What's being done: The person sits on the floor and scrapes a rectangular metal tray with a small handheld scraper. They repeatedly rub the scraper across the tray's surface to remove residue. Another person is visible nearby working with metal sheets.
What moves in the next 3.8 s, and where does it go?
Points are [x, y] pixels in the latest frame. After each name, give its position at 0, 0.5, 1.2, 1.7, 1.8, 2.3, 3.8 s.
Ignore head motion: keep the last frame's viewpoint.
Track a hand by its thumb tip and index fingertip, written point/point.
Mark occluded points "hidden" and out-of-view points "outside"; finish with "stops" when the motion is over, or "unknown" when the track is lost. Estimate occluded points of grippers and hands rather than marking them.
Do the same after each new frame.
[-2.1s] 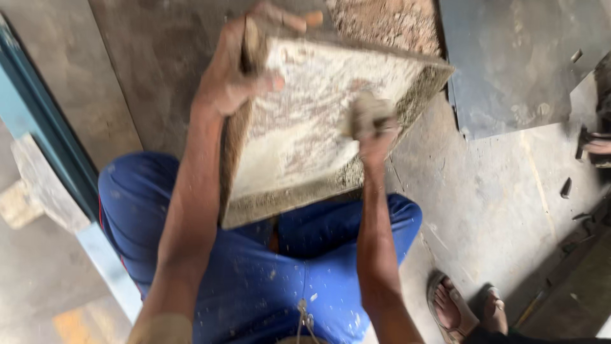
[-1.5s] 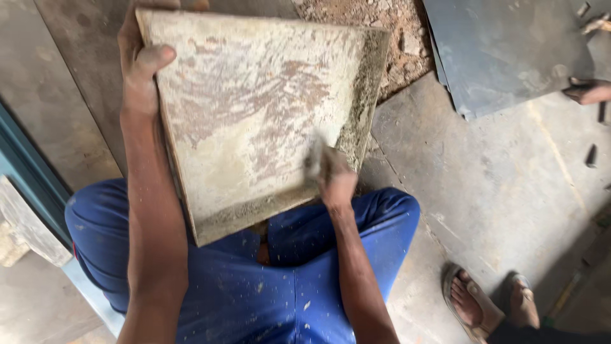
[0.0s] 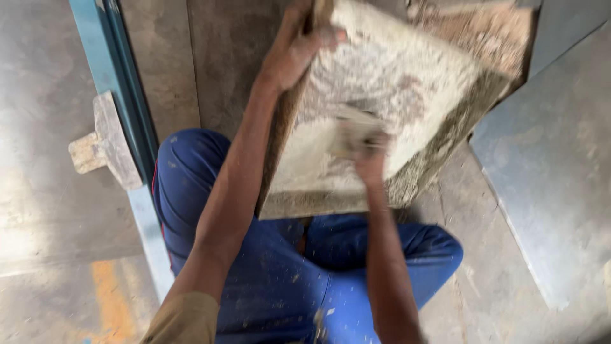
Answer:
small handheld scraper: [353, 132] [365, 133] [313, 135] [311, 131] [313, 134] [306, 138] [311, 165]
left hand: [336, 41]/outside [345, 34]/outside [351, 34]/outside [349, 41]/outside [351, 42]/outside [342, 39]/[343, 19] [335, 47]/[329, 33]
right hand: [354, 129]/[366, 123] [359, 128]/[359, 121] [308, 132]/[311, 121] [302, 122]/[304, 107] [306, 125]/[309, 110] [298, 137]/[303, 123] [305, 153]/[307, 149]

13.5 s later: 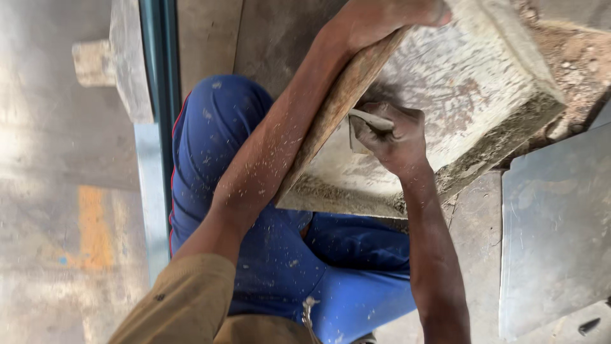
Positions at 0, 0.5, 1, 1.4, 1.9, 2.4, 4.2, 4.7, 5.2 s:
rectangular metal tray: [422, 107] [423, 110] [423, 110] [423, 110] [421, 109] [423, 112] [423, 124] [419, 129] [417, 129]
small handheld scraper: [365, 128] [322, 184] [359, 142] [336, 172] [349, 149] [365, 135] [381, 117] [336, 150] [348, 141]
left hand: [443, 25]/[444, 16] [446, 21]/[446, 16] [437, 20]/[436, 21] [441, 22]/[445, 13] [435, 23]/[435, 8] [436, 25]/[437, 22] [434, 39]/[437, 18] [424, 47]/[427, 8] [416, 38]/outside
right hand: [359, 118]/[363, 117] [323, 177]/[328, 180] [343, 136]/[354, 146] [332, 168]/[334, 178] [338, 143]/[342, 144] [356, 130]/[358, 133] [354, 123]/[354, 126] [346, 141]/[337, 142] [356, 133]/[347, 134]

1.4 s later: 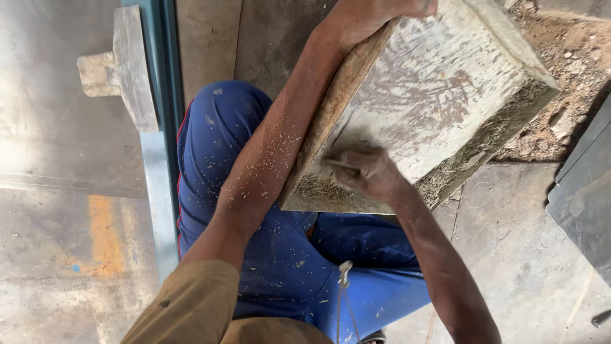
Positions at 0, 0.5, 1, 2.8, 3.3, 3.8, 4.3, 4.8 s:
rectangular metal tray: [422, 103] [420, 102] [422, 105] [422, 117] [419, 123] [418, 122] [415, 121] [409, 122]
small handheld scraper: [339, 170] [350, 146] [365, 131] [380, 113] [337, 148] [349, 139] [379, 144] [367, 135]
left hand: [435, 15]/[439, 5] [430, 16]/[429, 1] [431, 18]/[432, 15] [430, 31]/[431, 11] [420, 41]/[421, 1] [411, 32]/outside [412, 28]/outside [404, 26]/outside
right hand: [334, 166]/[337, 176] [339, 140]/[343, 141] [357, 127]/[359, 130] [354, 120]/[354, 123] [347, 138]/[338, 140] [357, 130]/[348, 132] [386, 134]/[387, 137] [367, 125]/[369, 127]

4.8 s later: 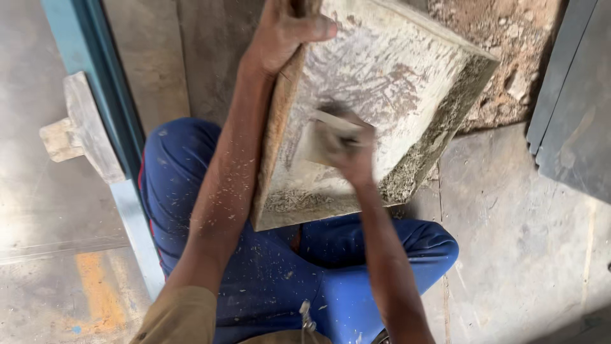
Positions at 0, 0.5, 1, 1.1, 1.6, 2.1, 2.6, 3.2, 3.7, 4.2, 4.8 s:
small handheld scraper: [327, 136] [354, 135] [351, 133] [363, 139] [352, 137] [345, 130] [374, 136] [383, 133] [373, 129] [360, 120] [343, 111]
left hand: [330, 30]/outside [339, 18]/outside [339, 24]/outside [339, 24]/outside [342, 24]/outside [336, 18]/[335, 5] [348, 27]/outside [354, 30]/outside [355, 32]/outside [354, 27]/outside [354, 29]/outside
right hand: [325, 127]/[327, 128] [355, 122]/[355, 114] [340, 121]/[345, 115] [345, 122]/[347, 113] [357, 124]/[359, 118] [352, 118]/[357, 112] [362, 115]/[367, 115] [374, 114]/[379, 115] [371, 111]/[373, 115] [379, 111]/[378, 111] [361, 111]/[365, 114]

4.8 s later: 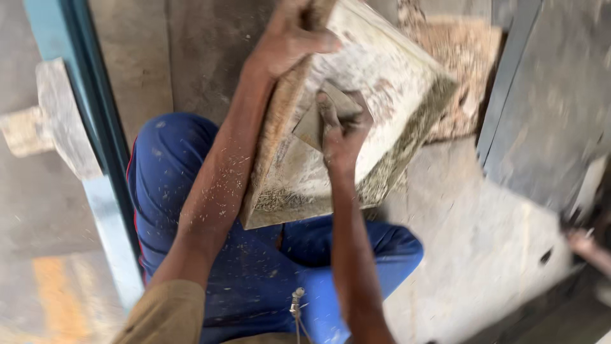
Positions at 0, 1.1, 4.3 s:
rectangular metal tray: [339, 118] [340, 116] [363, 97]
small handheld scraper: [324, 117] [343, 113] [288, 149]
left hand: [340, 42]/outside [345, 41]/outside [364, 8]/outside
right hand: [340, 117]/[343, 120] [366, 97]/[364, 101] [299, 137]/[293, 132]

